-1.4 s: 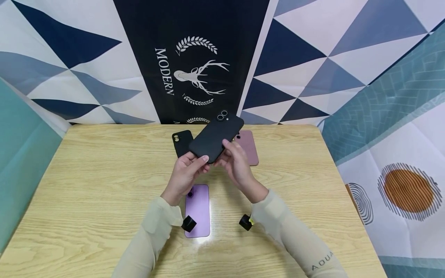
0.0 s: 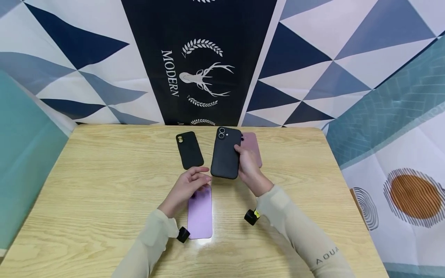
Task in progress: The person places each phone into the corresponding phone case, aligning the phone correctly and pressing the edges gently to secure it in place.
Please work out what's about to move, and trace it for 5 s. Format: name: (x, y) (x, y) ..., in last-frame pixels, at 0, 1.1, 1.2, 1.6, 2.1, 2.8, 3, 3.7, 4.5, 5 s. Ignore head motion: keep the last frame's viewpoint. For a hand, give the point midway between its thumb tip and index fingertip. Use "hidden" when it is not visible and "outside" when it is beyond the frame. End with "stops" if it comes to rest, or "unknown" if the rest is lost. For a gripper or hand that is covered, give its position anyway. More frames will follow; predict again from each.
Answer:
left hand: (216, 174) (188, 177) (188, 177) (184, 176) (184, 165) (188, 152) (188, 152) (189, 151) stops
right hand: (242, 142) (235, 142) (234, 141) (235, 142) (236, 142) (235, 143) (235, 143) (235, 143) (234, 149) (233, 149)

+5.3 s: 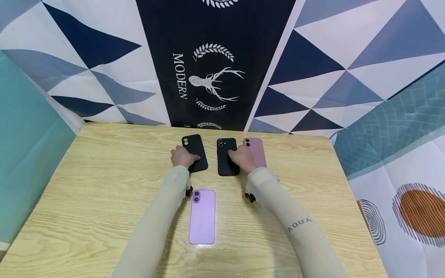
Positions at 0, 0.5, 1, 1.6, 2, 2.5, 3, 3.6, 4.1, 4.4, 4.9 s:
purple phone: (202, 216) (202, 216) (202, 216) (202, 216) (202, 216) (202, 216) (202, 216) (203, 217) (202, 214) (202, 214) (208, 208)
left hand: (197, 153) (197, 153) (198, 154) (195, 151) (192, 153) (190, 154) (188, 155) (188, 155) (187, 154) (188, 152) (189, 150)
right hand: (240, 153) (241, 154) (235, 162) (218, 184) (214, 190) (211, 196) (211, 203) (213, 203) (215, 199) (216, 198) (214, 192)

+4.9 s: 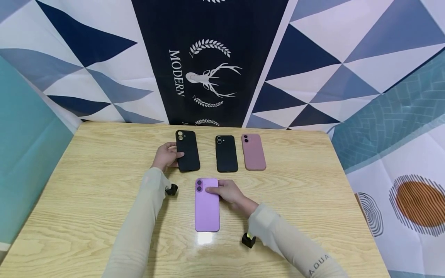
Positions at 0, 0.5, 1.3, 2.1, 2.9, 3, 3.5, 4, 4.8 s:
black phone case: (188, 151) (186, 146) (187, 148) (203, 162) (208, 168) (210, 169) (211, 171) (215, 171) (219, 172)
purple phone: (207, 205) (211, 203) (220, 191) (226, 182) (228, 174) (228, 174) (230, 173) (232, 172) (234, 177)
left hand: (188, 148) (185, 145) (186, 147) (200, 160) (206, 166) (208, 166) (209, 167) (212, 168) (217, 168)
right hand: (214, 189) (217, 184) (228, 175) (233, 165) (234, 153) (234, 153) stops

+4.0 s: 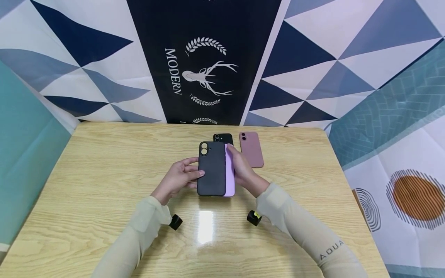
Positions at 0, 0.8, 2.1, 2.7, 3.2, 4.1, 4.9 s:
black phone case: (212, 168) (216, 169) (218, 170) (219, 170) (219, 170) (220, 180) (221, 184)
purple phone: (229, 170) (231, 175) (220, 171) (219, 170) (219, 170) (220, 180) (221, 184)
left hand: (209, 166) (214, 166) (217, 167) (218, 169) (218, 172) (210, 159) (210, 166)
right hand: (231, 147) (229, 148) (228, 147) (233, 143) (223, 155) (217, 165) (215, 170)

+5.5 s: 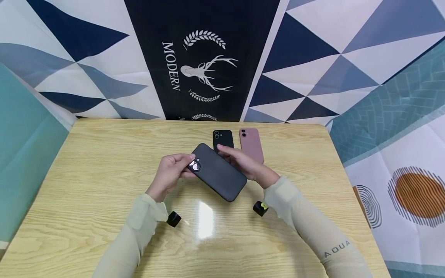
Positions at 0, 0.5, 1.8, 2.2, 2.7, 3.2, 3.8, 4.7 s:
black phone case: (217, 172) (206, 152) (198, 141) (199, 140) (208, 142) (208, 142) (208, 143) (203, 145)
purple phone: (217, 172) (206, 152) (198, 141) (199, 140) (208, 142) (208, 142) (208, 143) (203, 145)
left hand: (202, 157) (186, 150) (179, 149) (181, 149) (189, 146) (192, 146) (205, 152) (199, 151)
right hand: (224, 153) (233, 147) (227, 152) (228, 153) (208, 159) (210, 157) (211, 159) (227, 149)

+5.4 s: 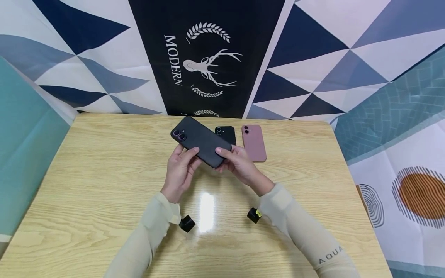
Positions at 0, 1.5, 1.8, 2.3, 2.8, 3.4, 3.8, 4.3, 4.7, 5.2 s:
black phone case: (201, 142) (207, 162) (205, 155) (204, 139) (199, 137) (194, 137) (196, 136) (197, 136) (202, 136) (215, 135)
purple phone: (201, 142) (207, 162) (205, 155) (204, 139) (199, 137) (194, 137) (196, 136) (197, 136) (202, 136) (215, 135)
left hand: (202, 144) (206, 150) (189, 141) (203, 149) (212, 143) (208, 142) (211, 143) (211, 144) (211, 144) (200, 140)
right hand: (224, 150) (234, 144) (236, 140) (238, 135) (233, 136) (230, 149) (233, 149) (227, 150) (226, 150) (239, 147)

